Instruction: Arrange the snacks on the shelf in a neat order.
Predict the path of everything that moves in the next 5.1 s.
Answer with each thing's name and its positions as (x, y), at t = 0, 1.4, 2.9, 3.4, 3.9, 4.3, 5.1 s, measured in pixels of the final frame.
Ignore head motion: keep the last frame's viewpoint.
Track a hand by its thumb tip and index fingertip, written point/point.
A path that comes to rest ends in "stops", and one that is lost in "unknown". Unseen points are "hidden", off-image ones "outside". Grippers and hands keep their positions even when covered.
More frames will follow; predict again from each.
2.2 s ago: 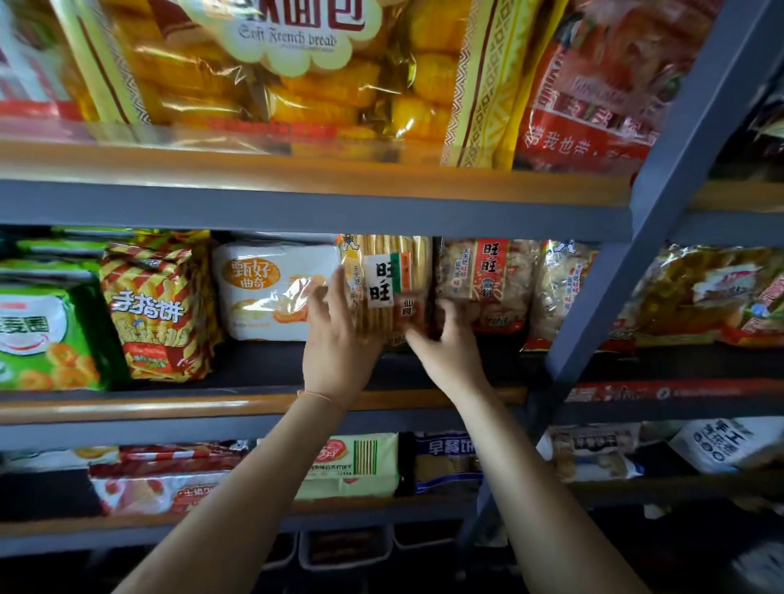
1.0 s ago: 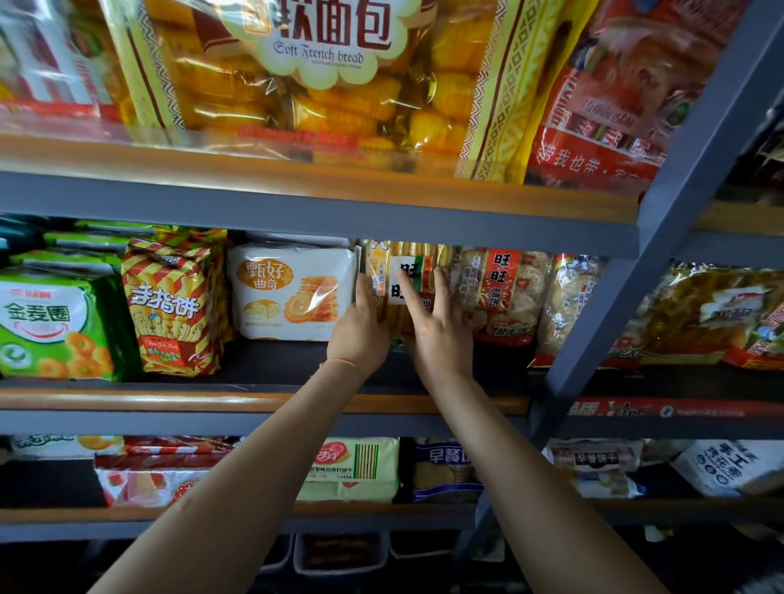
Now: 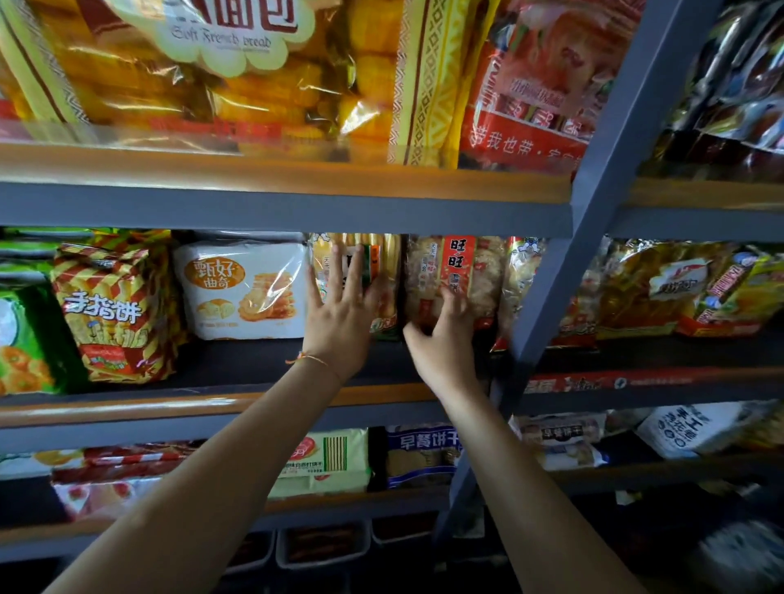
yellow Want Want rice cracker stick pack: (354, 282) (371, 283) (371, 283) (355, 285) stops
red-label Want Want snow cracker bag: (551, 294) (555, 280) (558, 290) (558, 290) (558, 290) (558, 290) (534, 284)
left hand: (366, 321)/(381, 266) (546, 336)/(529, 338) (394, 298)/(393, 298) (369, 326)/(337, 273) (369, 329)/(340, 262) (371, 324)/(339, 259) (581, 313)/(522, 291)
right hand: (410, 318)/(442, 284) (525, 318)/(549, 263) (523, 362)/(503, 360) (403, 297)/(475, 267) (398, 293)/(461, 257) (410, 301)/(460, 259) (595, 308)/(584, 306)

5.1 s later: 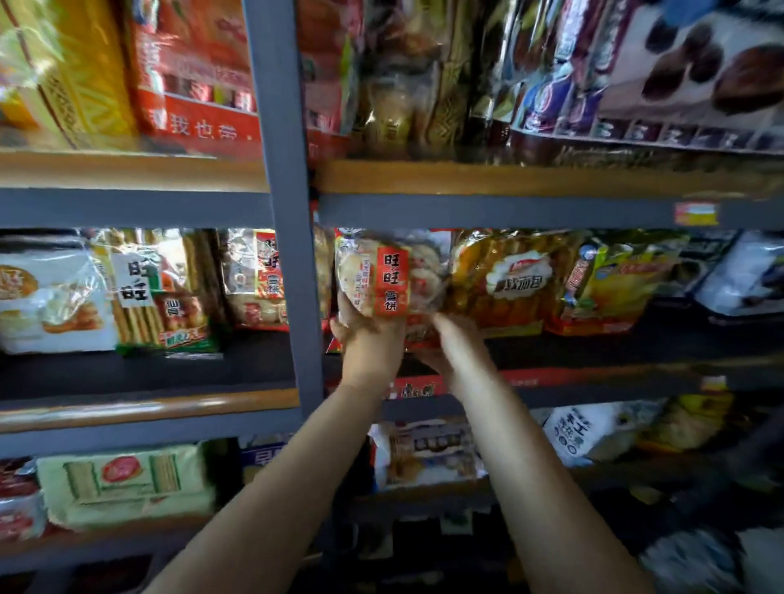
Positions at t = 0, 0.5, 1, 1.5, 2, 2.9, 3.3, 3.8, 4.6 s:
red-label Want Want snow cracker bag: (392, 284) (385, 278) (387, 279) (411, 281) stops
left hand: (399, 312)/(352, 292) (406, 305)/(361, 266) (403, 326)/(384, 290) (92, 356)/(112, 361) outside outside outside outside outside
right hand: (416, 307)/(415, 305) (413, 308)/(419, 293) (425, 316)/(414, 313) (155, 370)/(138, 385) (51, 318)/outside outside outside outside outside

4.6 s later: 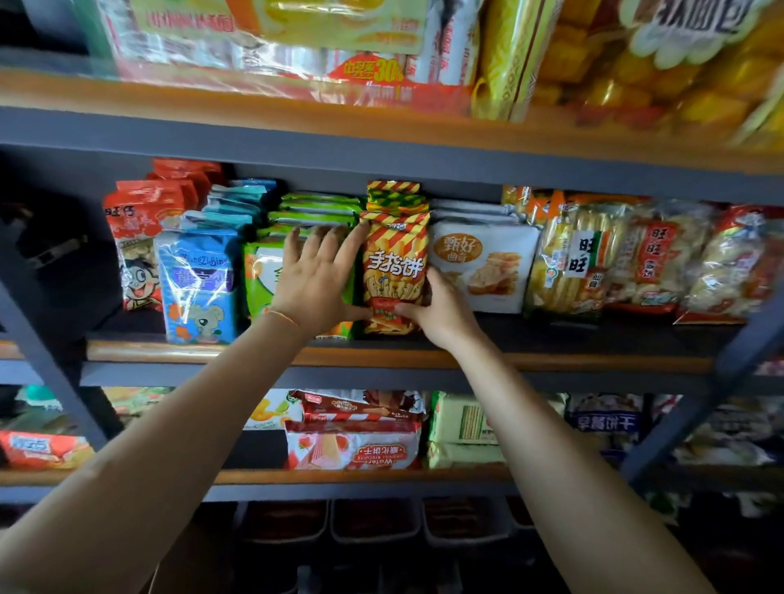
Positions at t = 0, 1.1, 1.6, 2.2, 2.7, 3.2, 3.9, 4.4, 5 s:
blue bear biscuit bag: (198, 287) (198, 287) (198, 287) (202, 284) (202, 287) (221, 284) (206, 286) stops
left hand: (376, 316)/(359, 220) (498, 319)/(497, 276) (258, 284)/(194, 234) (227, 288)/(223, 253) (173, 208)/(220, 223) (210, 192)/(232, 202) (171, 191)/(225, 206) (191, 216)/(228, 228) (185, 269)/(94, 244)
right hand: (393, 301)/(414, 267) (545, 295)/(619, 263) (328, 301)/(324, 258) (189, 287)/(239, 205) (176, 304)/(207, 213) (184, 309)/(223, 213) (178, 307)/(221, 212) (196, 332)/(217, 225) (196, 327)/(218, 231)

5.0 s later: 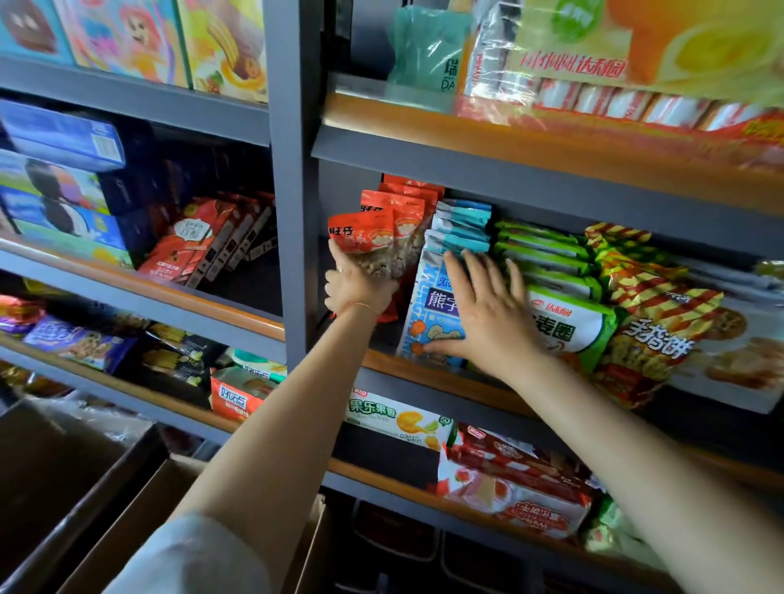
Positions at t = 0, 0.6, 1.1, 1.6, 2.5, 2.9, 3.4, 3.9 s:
red Wangzai mini bun snack bag: (364, 260) (391, 246) (391, 245) (393, 244) (396, 247) (394, 254) (393, 249) (397, 241)
red Wangzai mini bun snack bag: (399, 218) (400, 202) (399, 197) hidden hidden (398, 197) hidden hidden
left hand: (399, 281)/(330, 244) (411, 247)/(358, 222) (413, 243)/(372, 238) (410, 227)/(374, 240) (399, 296)/(364, 232) (411, 279)/(366, 267) (411, 286)/(385, 267) (415, 261)/(382, 249)
right hand: (423, 348)/(457, 256) (414, 348)/(431, 253) (395, 314)/(429, 243) (403, 300)/(433, 246) (406, 298)/(431, 248) stops

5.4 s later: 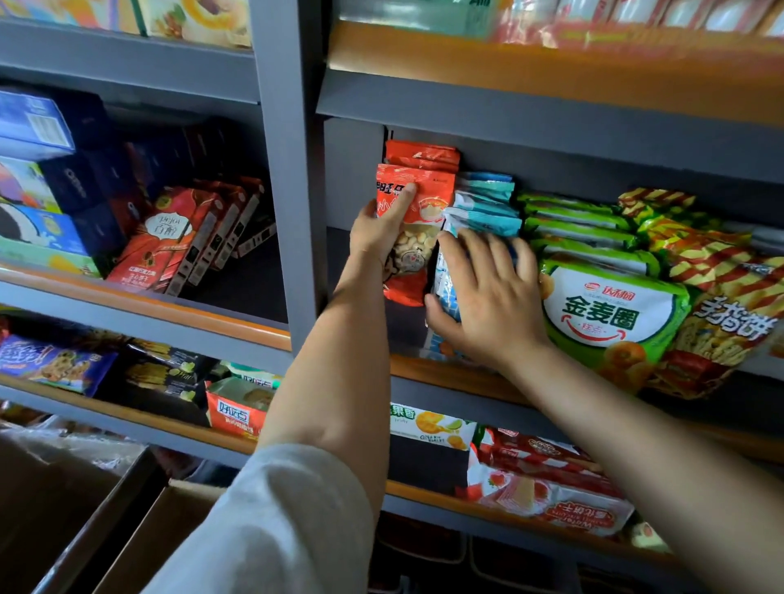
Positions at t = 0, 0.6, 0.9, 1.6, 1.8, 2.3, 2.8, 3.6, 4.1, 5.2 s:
red Wangzai mini bun snack bag: (410, 235) (416, 239) (418, 238) (413, 237) (406, 231) (409, 232) (410, 238) (408, 243) (409, 248) (405, 256)
left hand: (416, 184)/(400, 205) (384, 167)/(428, 211) (397, 172)/(435, 216) (430, 288)/(390, 229) (427, 270)/(377, 239) (402, 264)/(394, 250) (422, 270)/(411, 278) (419, 213)/(396, 236) (433, 216)/(402, 223) (418, 264)/(370, 256)

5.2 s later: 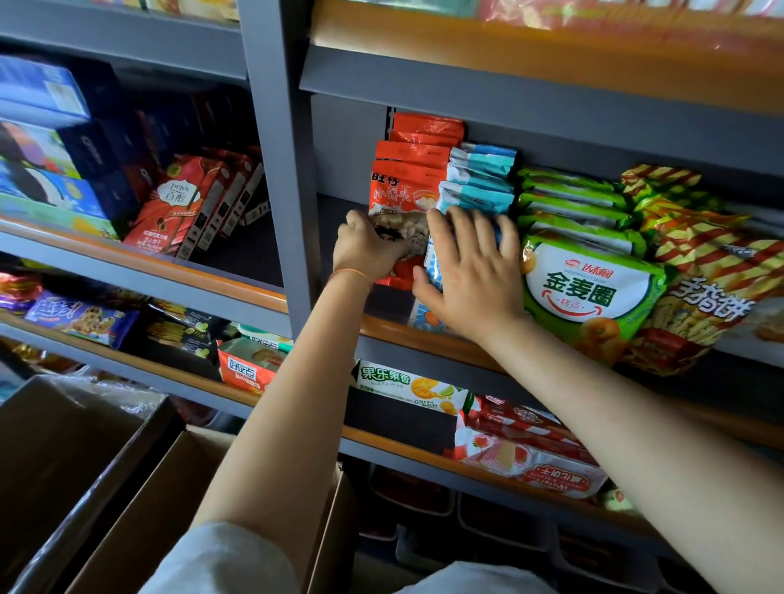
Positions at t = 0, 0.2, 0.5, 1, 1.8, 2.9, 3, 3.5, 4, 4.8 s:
left hand: (413, 237)/(369, 227) (401, 217)/(383, 224) (404, 214)/(377, 220) (392, 204)/(378, 207) (390, 271)/(389, 250) (494, 285)/(423, 232) (493, 283)/(420, 236) (488, 308)/(418, 223) (496, 301)/(420, 225) (596, 338)/(613, 258)
right hand: (425, 259)/(445, 207) (425, 258)/(444, 208) (424, 259)/(445, 209) (426, 260)/(446, 210) (426, 259)/(446, 210) (547, 289)/(587, 249) (546, 290)/(583, 251) (554, 304)/(578, 241) (587, 359)/(594, 319) (633, 328)/(738, 290)

